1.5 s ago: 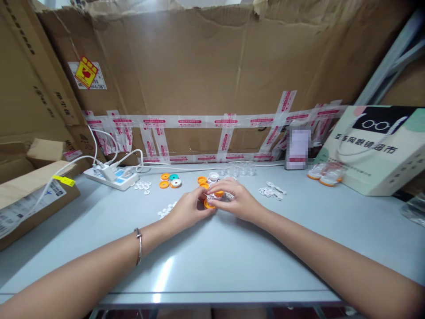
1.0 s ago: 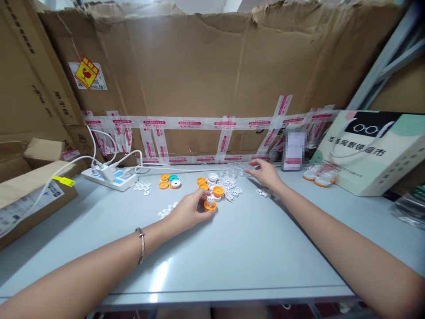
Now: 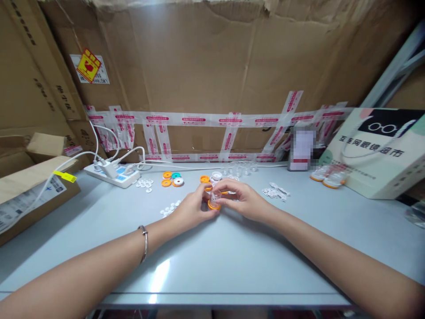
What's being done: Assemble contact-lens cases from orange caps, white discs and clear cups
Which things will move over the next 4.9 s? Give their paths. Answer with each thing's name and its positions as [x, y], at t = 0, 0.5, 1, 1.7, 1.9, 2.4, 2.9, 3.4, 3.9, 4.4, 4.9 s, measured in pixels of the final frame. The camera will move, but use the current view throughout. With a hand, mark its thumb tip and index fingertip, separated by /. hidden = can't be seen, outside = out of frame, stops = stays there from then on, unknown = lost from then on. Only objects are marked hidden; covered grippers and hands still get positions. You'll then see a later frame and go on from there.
orange cap with white lens basket: [214, 205] [214, 205] [212, 204] [217, 190] [218, 191] [221, 198] [218, 197] [214, 186] hidden hidden hidden
clear plastic cup: [215, 196] [215, 197] [215, 197] [220, 181] [220, 182] [222, 189] [220, 189] [222, 181] hidden hidden hidden
left hand: [218, 211]/[217, 190] [218, 211]/[217, 191] [218, 209]/[217, 194] [219, 192]/[216, 189] [220, 192]/[217, 191] [223, 200]/[220, 196] [227, 202]/[213, 195] [227, 210]/[210, 185] [157, 168]/[158, 166] [145, 182]/[148, 183] [150, 189]/[153, 191]
right hand: [218, 201]/[214, 197] [217, 203]/[209, 196] [215, 205]/[211, 200] [227, 176]/[220, 177] [224, 180]/[221, 177] [226, 189]/[224, 183] [217, 190]/[225, 186] [221, 187]/[225, 175] [291, 167]/[301, 161] [304, 173]/[308, 166] [293, 154]/[301, 146]

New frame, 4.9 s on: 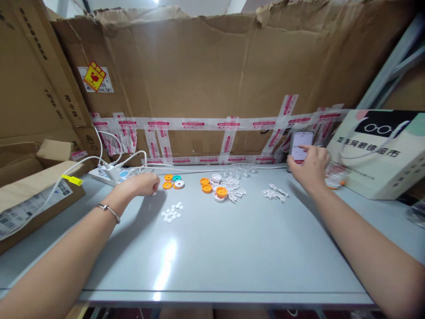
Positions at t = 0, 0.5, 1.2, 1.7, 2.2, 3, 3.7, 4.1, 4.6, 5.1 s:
large white disc: [179, 183] [179, 183] [181, 183] [189, 175] [221, 206] [215, 210] stops
left hand: [151, 191]/[155, 194] [210, 209]/[212, 213] [183, 184]/[183, 185] [186, 180]/[187, 184] [216, 208]/[218, 210] [208, 208]/[212, 216] [175, 204]/[178, 204] [152, 200]/[154, 201] [142, 208]/[141, 208] [154, 196]/[156, 199]
right hand: [289, 156]/[297, 148] [239, 175]/[237, 171] [233, 182]/[230, 182] [232, 183]/[230, 184] [226, 202]/[224, 201] [217, 215]/[215, 211] [217, 214]/[214, 207] stops

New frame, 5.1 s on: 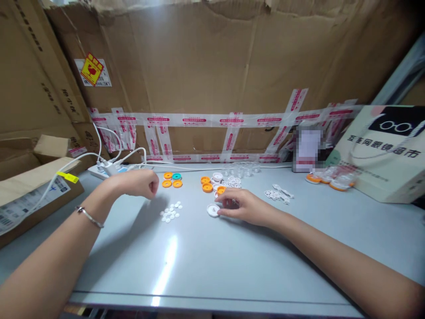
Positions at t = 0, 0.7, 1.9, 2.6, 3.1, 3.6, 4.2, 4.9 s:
left hand: [152, 195]/[154, 198] [211, 206]/[211, 207] [212, 206]/[213, 210] [207, 211]/[209, 211] [208, 209]/[211, 210] [208, 210]/[213, 213] [206, 209]/[213, 215] [181, 195]/[184, 195]
right hand: [218, 213]/[215, 206] [217, 214]/[212, 208] [216, 214]/[212, 209] [214, 213]/[210, 208] [214, 211]/[211, 209] [214, 213]/[209, 213] [215, 212]/[211, 214] [215, 212]/[212, 211]

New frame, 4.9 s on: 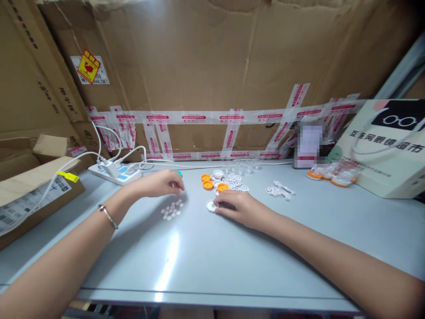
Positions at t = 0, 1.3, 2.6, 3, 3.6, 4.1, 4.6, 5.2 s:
small white gear: [182, 191] [209, 200] hidden hidden hidden hidden hidden hidden
small white gear: hidden hidden [177, 199] [190, 197] [214, 194] [213, 204] hidden hidden
left hand: [181, 193]/[185, 193] [207, 203]/[207, 206] [173, 201]/[174, 201] [170, 197]/[174, 201] [213, 194]/[212, 190] [204, 209]/[212, 213] stops
right hand: [216, 210]/[212, 208] [215, 209]/[208, 203] [214, 213]/[206, 201] [215, 205]/[210, 195] [217, 197]/[213, 197] [221, 204]/[216, 208] [221, 206]/[214, 210] [222, 207]/[214, 211]

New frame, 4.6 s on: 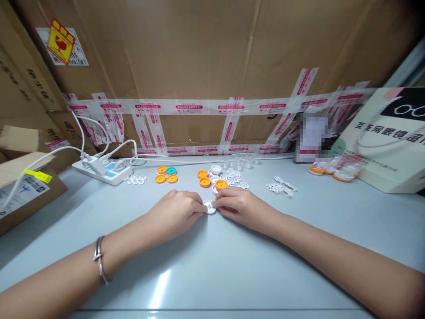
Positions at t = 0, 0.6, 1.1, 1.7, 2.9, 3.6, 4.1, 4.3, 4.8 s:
large white disc: [210, 207] [210, 208] [210, 207] [209, 206] [210, 209] [214, 201] [217, 189] stops
orange cap: [221, 184] [221, 184] [221, 184] [222, 185] [204, 185] [201, 192] [206, 188] [206, 185] [208, 188]
left hand: [199, 211]/[209, 215] [199, 210]/[210, 213] [199, 208]/[210, 213] [205, 213]/[213, 199] [204, 190]/[211, 180] [203, 198]/[209, 189] [207, 194]/[211, 182] [207, 191]/[210, 180] [208, 195]/[213, 184]
right hand: [219, 207]/[212, 211] [220, 208]/[211, 212] [221, 206]/[212, 210] [226, 191]/[221, 180] [213, 222]/[211, 199] [213, 213]/[213, 198] [214, 200]/[214, 185] [214, 198]/[212, 182] [214, 200]/[210, 184]

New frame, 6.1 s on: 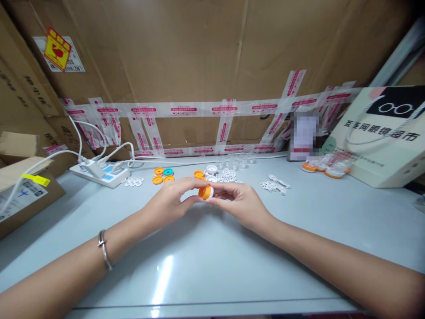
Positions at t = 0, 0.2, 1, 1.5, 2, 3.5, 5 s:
orange cap: [205, 191] [205, 191] [204, 195] [202, 202] [201, 207] stops
small white lens basket piece: hidden hidden hidden hidden hidden [213, 181] [223, 179]
left hand: [200, 197]/[211, 187] [201, 197]/[211, 189] [201, 199]/[212, 193] [206, 209]/[212, 203] [203, 213]/[210, 208] [206, 194]/[206, 181] [200, 188]/[200, 188]
right hand: [208, 200]/[200, 186] [208, 200]/[200, 186] [207, 204]/[206, 191] [203, 211]/[203, 203] [208, 209]/[207, 206] [216, 175]/[218, 180] [225, 176]/[224, 174]

